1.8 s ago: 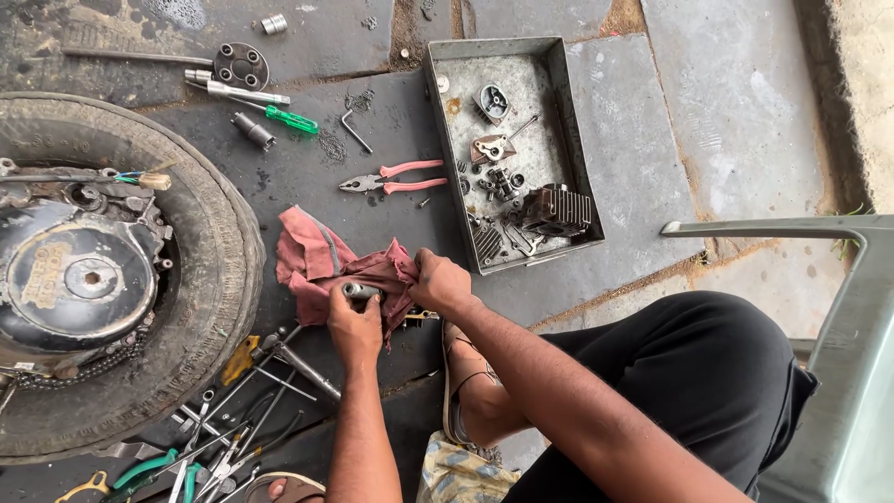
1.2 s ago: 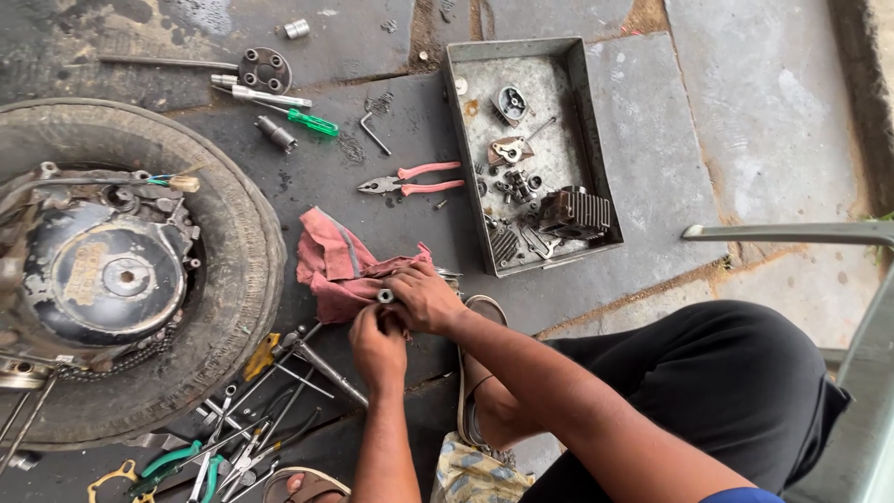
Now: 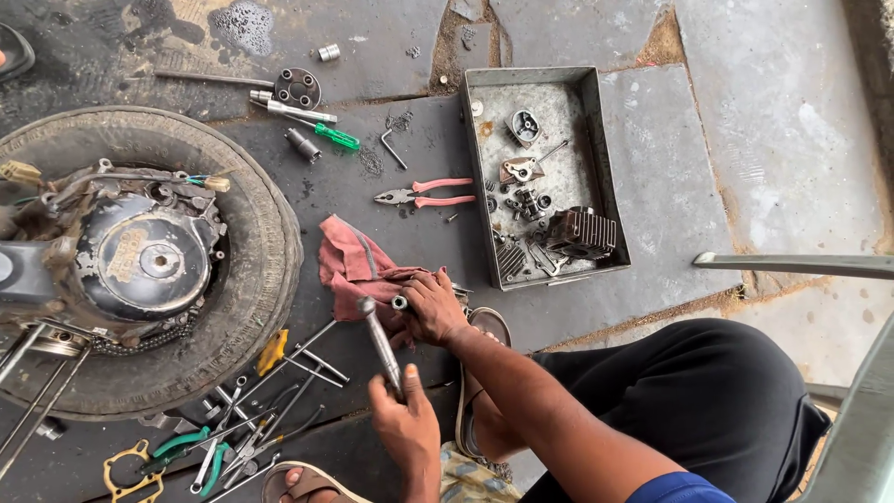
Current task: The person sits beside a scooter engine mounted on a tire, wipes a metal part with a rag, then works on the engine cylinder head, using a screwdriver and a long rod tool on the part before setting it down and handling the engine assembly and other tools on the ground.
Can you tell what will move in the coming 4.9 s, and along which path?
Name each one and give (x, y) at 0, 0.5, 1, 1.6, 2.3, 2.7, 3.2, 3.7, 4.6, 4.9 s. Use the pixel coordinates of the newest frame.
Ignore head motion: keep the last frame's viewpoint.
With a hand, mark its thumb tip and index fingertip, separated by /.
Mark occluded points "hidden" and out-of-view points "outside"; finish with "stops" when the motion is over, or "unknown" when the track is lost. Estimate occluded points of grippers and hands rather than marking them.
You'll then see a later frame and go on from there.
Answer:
pink rag: (358, 272) (360, 270) (360, 268) (361, 269) (360, 269) (359, 266) (357, 263) (363, 269) (376, 265) (376, 265)
long steel socket: (400, 302) (403, 303) (402, 301) (401, 299) (400, 300) (402, 299) (398, 295) (401, 300) (427, 219) (434, 223)
steel ball-peen hammer: (381, 347) (402, 334) (400, 332) (313, 332) (344, 318) (394, 325) (247, 408) (345, 373) (361, 316) (391, 286)
left hand: (410, 368)/(399, 377) (420, 365)/(421, 380) (417, 368)/(420, 379) (361, 364)/(382, 367) (379, 350)/(386, 358) (413, 353)/(420, 376) (355, 373)/(374, 362) (375, 360)/(395, 379) (406, 331)/(399, 344) (431, 315)/(412, 316)
right hand: (400, 312)/(400, 293) (393, 335)/(400, 289) (396, 316)/(401, 294) (402, 309)/(404, 295) (397, 329)/(393, 285) (404, 311)/(398, 286) (395, 316)/(400, 286) (398, 319)/(400, 296) (423, 236)/(425, 231) (433, 240)/(426, 234)

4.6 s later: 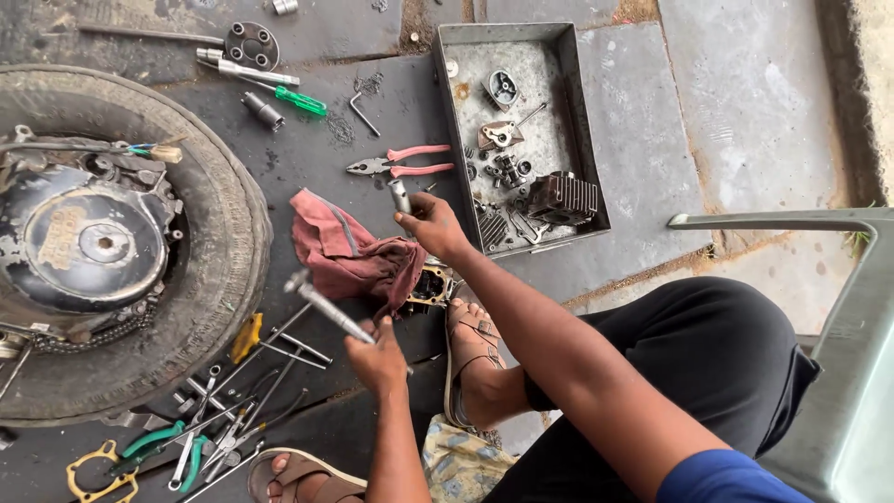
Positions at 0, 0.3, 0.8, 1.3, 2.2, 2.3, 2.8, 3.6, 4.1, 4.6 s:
pink rag: (352, 256) (352, 256) (337, 245) (339, 238) (313, 263) stops
long steel socket: (401, 198) (410, 195) (413, 250) (358, 283) (418, 284) (419, 280) (422, 272) (421, 273) (435, 265) (805, 24)
steel ball-peen hammer: (332, 312) (365, 279) (332, 345) stops
cylinder head with yellow gasket: (430, 286) (430, 286) (430, 286) (430, 286) (407, 259) (408, 259) (411, 261) (406, 263) (407, 264) (419, 276)
small valve spring: hidden hidden hidden hidden hidden hidden hidden hidden (357, 279) (433, 247)
left hand: (382, 320)/(374, 335) (408, 303)/(387, 304) (355, 271)/(354, 269) (350, 269)/(366, 266) (379, 265)/(373, 260) (382, 267)/(374, 260) (391, 265)/(387, 266) (372, 266)/(368, 271) (344, 268)/(363, 262) (432, 226)/(441, 222)
right hand: (396, 217)/(399, 212) (407, 221)/(400, 215) (403, 256)/(416, 259) (363, 296)/(360, 282) (411, 283)/(413, 279) (412, 282)/(417, 285) (413, 279)/(421, 278) (411, 279)/(410, 275) (421, 269)/(421, 275) (658, 138)/(660, 129)

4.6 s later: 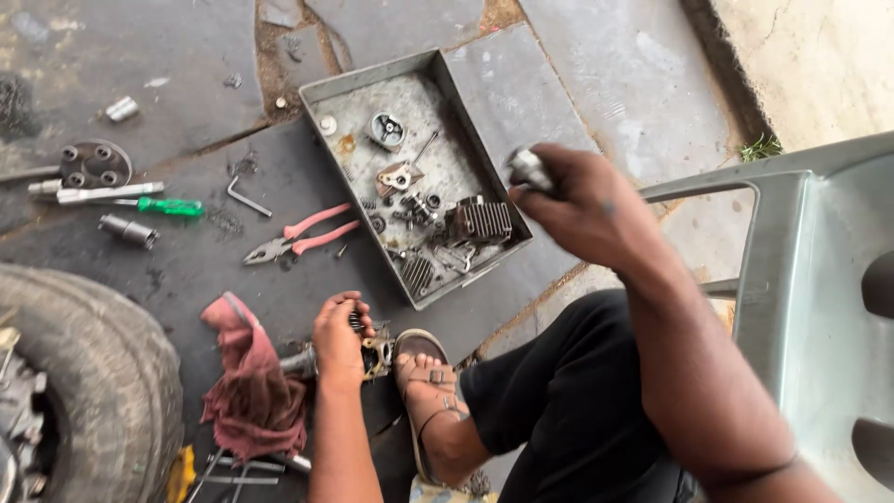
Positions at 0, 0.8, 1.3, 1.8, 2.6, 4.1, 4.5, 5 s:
pink rag: (253, 384) (253, 384) (253, 384) (221, 374) (210, 416) hidden (155, 490) (155, 490)
long steel socket: (529, 169) (387, 244) (273, 435) outside stops
cylinder head with yellow gasket: (369, 355) (369, 355) (369, 355) (313, 359) (295, 385) outside (307, 486) (299, 470)
left hand: (349, 303)/(357, 296) (282, 329)/(286, 320) (252, 378)/(269, 366) (261, 420)/(211, 424) (248, 420)/(238, 438) outside/(215, 481) (163, 480)/(214, 436) (175, 463)/(223, 435)
right hand: (503, 208)/(505, 194) (397, 260)/(391, 227) (315, 366)/(283, 345) (341, 383)/(320, 314) (329, 412)/(301, 345) outside/(302, 401) (359, 495)/(324, 382) (349, 466)/(314, 390)

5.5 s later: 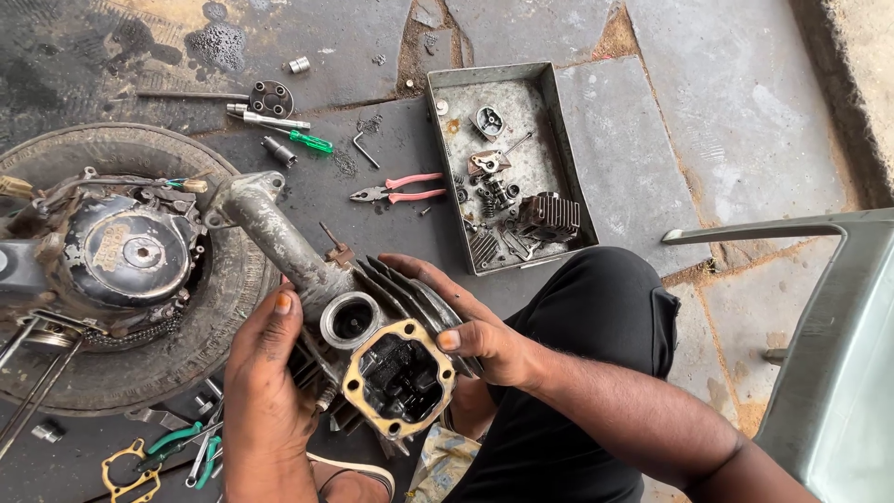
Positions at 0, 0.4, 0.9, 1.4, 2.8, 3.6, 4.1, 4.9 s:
pink rag: (292, 286) (292, 286) (329, 317) (365, 369) hidden (343, 488) stops
cylinder head with yellow gasket: (384, 356) (382, 328) (433, 257) (430, 258) (430, 265) (418, 264) (410, 264) (410, 266)
left hand: (279, 294)/(300, 283) (248, 275)/(316, 267) (364, 352)/(345, 333) (388, 380)/(382, 360) (275, 336)/(272, 319) unknown
right hand: (436, 340)/(387, 260) (418, 332)/(391, 257) (459, 255)/(455, 240) (457, 253)/(447, 235) (473, 264)/(446, 217) (455, 273)/(435, 218) (445, 275)/(444, 210) (444, 284)/(440, 208)

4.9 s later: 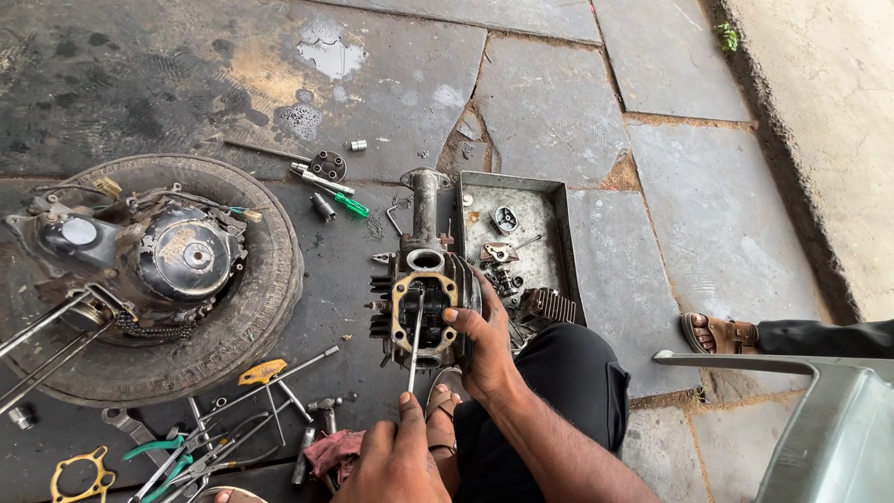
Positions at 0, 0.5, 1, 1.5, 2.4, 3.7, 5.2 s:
cylinder head with yellow gasket: (423, 306) (421, 309) (410, 313) (405, 315) (399, 320) (282, 317) (312, 350)
long green-handled screwdriver: (412, 380) (417, 392) (425, 387) (423, 388) (416, 386) (129, 357) (220, 387)
left hand: (421, 445)/(404, 394) (417, 434)/(415, 402) (433, 414)/(430, 378) (433, 422)/(427, 385) (432, 430)/(415, 394) (306, 360)/(213, 371) (281, 369)/(282, 368)
right hand: (450, 322)/(457, 266) (449, 323)/(456, 265) (440, 328)/(451, 268) (433, 326)/(440, 271) (427, 320)/(425, 280) (396, 282)/(338, 294) (447, 333)/(442, 340)

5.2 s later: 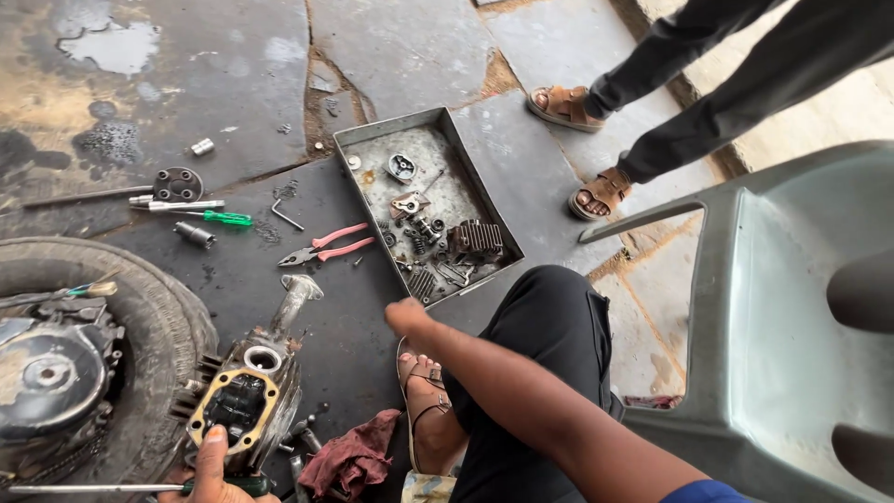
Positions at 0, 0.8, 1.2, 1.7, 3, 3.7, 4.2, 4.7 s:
cylinder head with yellow gasket: (243, 398) (255, 407) (254, 436) (296, 383) (358, 278) (356, 285) (338, 307) (327, 314)
long green-handled screwdriver: (147, 488) (138, 488) (109, 502) (142, 480) (375, 427) outside outside (220, 485)
left hand: (214, 435)/(217, 431) (223, 456)/(194, 452) (218, 492)/(182, 461) (273, 483)/(222, 463) (395, 463)/(366, 417) outside outside/(153, 489) (242, 442)/(238, 428)
right hand: (387, 313)/(385, 320) (367, 271)/(297, 302) (343, 382)/(340, 288) (335, 295)/(297, 335) (399, 223)/(395, 232) (396, 224)/(368, 236) (379, 241)/(346, 253) (363, 246)/(327, 266)

